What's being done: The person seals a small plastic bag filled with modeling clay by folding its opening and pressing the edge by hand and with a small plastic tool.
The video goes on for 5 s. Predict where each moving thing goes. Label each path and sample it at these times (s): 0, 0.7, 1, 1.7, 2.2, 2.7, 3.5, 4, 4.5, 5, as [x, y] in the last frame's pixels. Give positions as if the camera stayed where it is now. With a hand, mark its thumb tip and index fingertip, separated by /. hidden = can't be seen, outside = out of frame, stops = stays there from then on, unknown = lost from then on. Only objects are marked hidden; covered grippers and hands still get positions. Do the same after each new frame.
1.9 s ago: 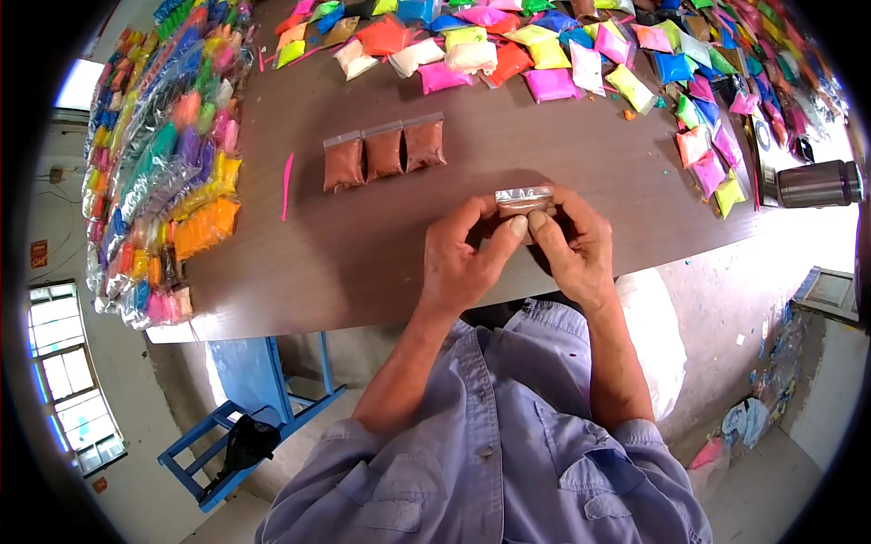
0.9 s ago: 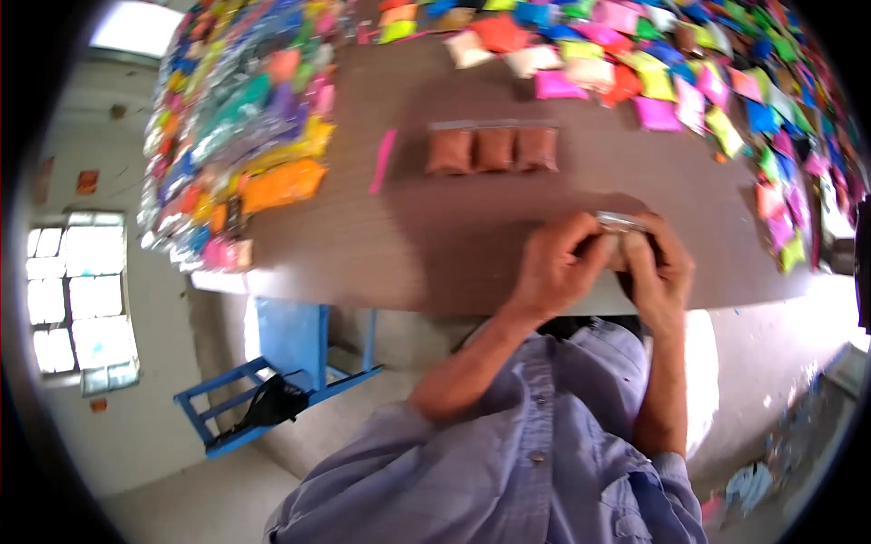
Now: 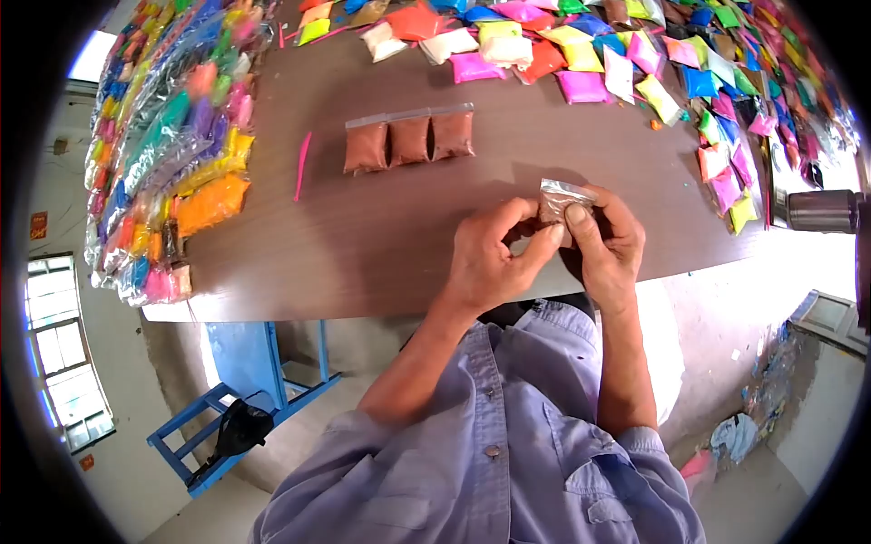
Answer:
small plastic bag of brown clay: [561, 207] [558, 202] [551, 200] [561, 212] [603, 225] [623, 225] [645, 216] [641, 219] [625, 227] [619, 228]
pink plastic sculpting tool: [302, 166] [302, 166] [302, 166] [302, 166] [304, 162] [268, 157] [599, 281] [517, 217] [562, 232] [599, 216]
left hand: [554, 228]/[550, 213] [549, 228]/[546, 215] [539, 224]/[537, 208] [489, 233]/[486, 233] [301, 172]/[294, 166] [274, 163]/[275, 165] [578, 292]/[576, 297] [508, 221]/[508, 208] [556, 240]/[558, 233] [594, 214]/[594, 208]
right hand: [570, 208]/[568, 194] [568, 207]/[567, 188] [559, 210]/[559, 186] [570, 213]/[566, 191] [614, 228]/[626, 197] [620, 253]/[637, 234] [642, 239]/[656, 220] [640, 243]/[653, 223] [621, 259]/[633, 244] [613, 263]/[623, 248]

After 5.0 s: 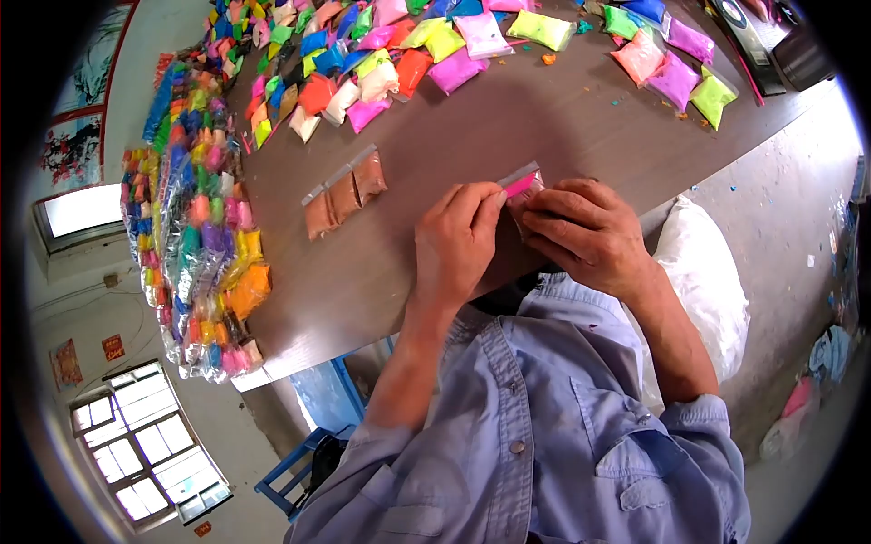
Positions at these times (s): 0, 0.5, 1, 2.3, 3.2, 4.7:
small plastic bag of brown clay: [524, 197] [530, 199] [525, 197] [524, 198] [522, 204] [566, 193]
pink plastic sculpting tool: [508, 192] [526, 185] [509, 175] [500, 157] [485, 194] [561, 175]
left hand: [497, 194]/[494, 188] [512, 186]/[508, 185] [496, 172]/[491, 175] [495, 158]/[489, 157] [484, 197]/[477, 198] [548, 173]/[546, 174]
right hand: [538, 235]/[531, 217] [536, 236]/[532, 216] [536, 238]/[533, 216] [537, 234]/[538, 218] [537, 242]/[539, 229] [577, 211]/[581, 202]

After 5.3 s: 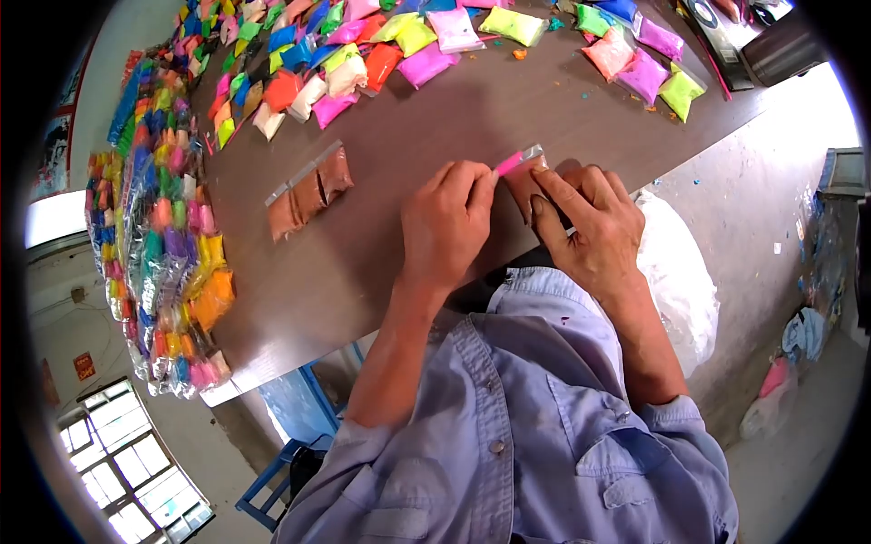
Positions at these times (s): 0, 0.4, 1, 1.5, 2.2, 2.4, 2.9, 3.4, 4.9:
small plastic bag of brown clay: [527, 182] [526, 182] [525, 181] [512, 185] [508, 183] [497, 180] [494, 179] [495, 177] [495, 202]
pink plastic sculpting tool: [499, 170] [507, 194] [493, 178] [471, 189] [465, 194] [496, 198] [493, 201] [500, 205] [460, 173]
left hand: [491, 175]/[484, 177] [498, 197]/[490, 200] [483, 186]/[477, 187] [466, 196]/[459, 202] [458, 202]/[450, 205] [489, 207]/[482, 210] [485, 210]/[478, 215] [488, 214]/[484, 217] [448, 176]/[440, 175]
right hand: [548, 203]/[544, 177] [555, 191]/[548, 169] [547, 190]/[547, 173] [546, 193]/[540, 174] [534, 196]/[538, 177] [524, 208]/[524, 181] [517, 213]/[523, 187] [513, 208]/[526, 185] [534, 219]/[523, 206]

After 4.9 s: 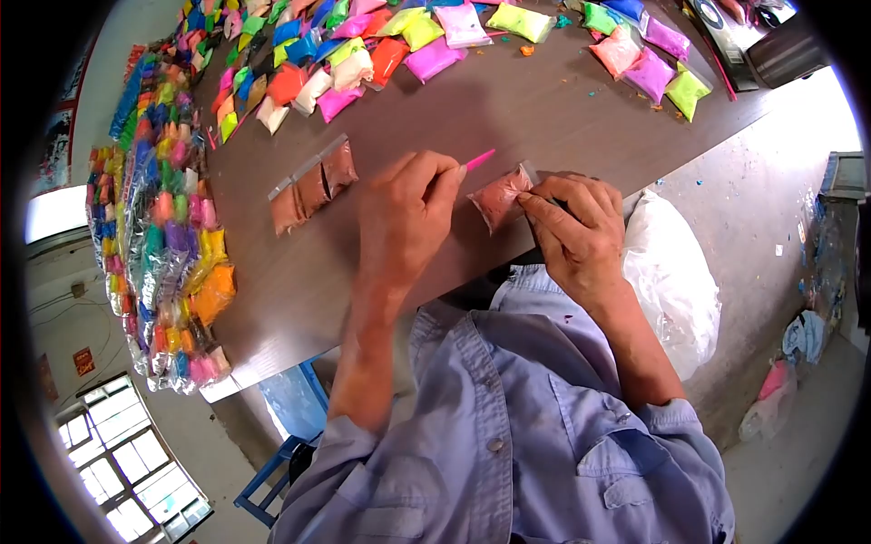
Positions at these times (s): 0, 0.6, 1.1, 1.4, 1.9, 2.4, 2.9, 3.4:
small plastic bag of brown clay: [502, 197] [499, 200] [496, 202] [489, 205] [491, 214] [489, 205] [485, 207] [472, 211]
pink plastic sculpting tool: [467, 167] [488, 159] [402, 190] [347, 205] [236, 240] [244, 229] stops
left hand: [455, 170]/[447, 169] [476, 163]/[474, 162] [400, 195]/[393, 198] [343, 211]/[341, 212] [232, 245]/[241, 246] [240, 230]/[243, 233] stops
right hand: [541, 215]/[530, 202] [510, 225]/[522, 203] [516, 230]/[516, 191] [497, 252]/[494, 202] [498, 253]/[500, 193] [491, 252]/[489, 197] [488, 260]/[486, 199] [480, 256]/[475, 202]

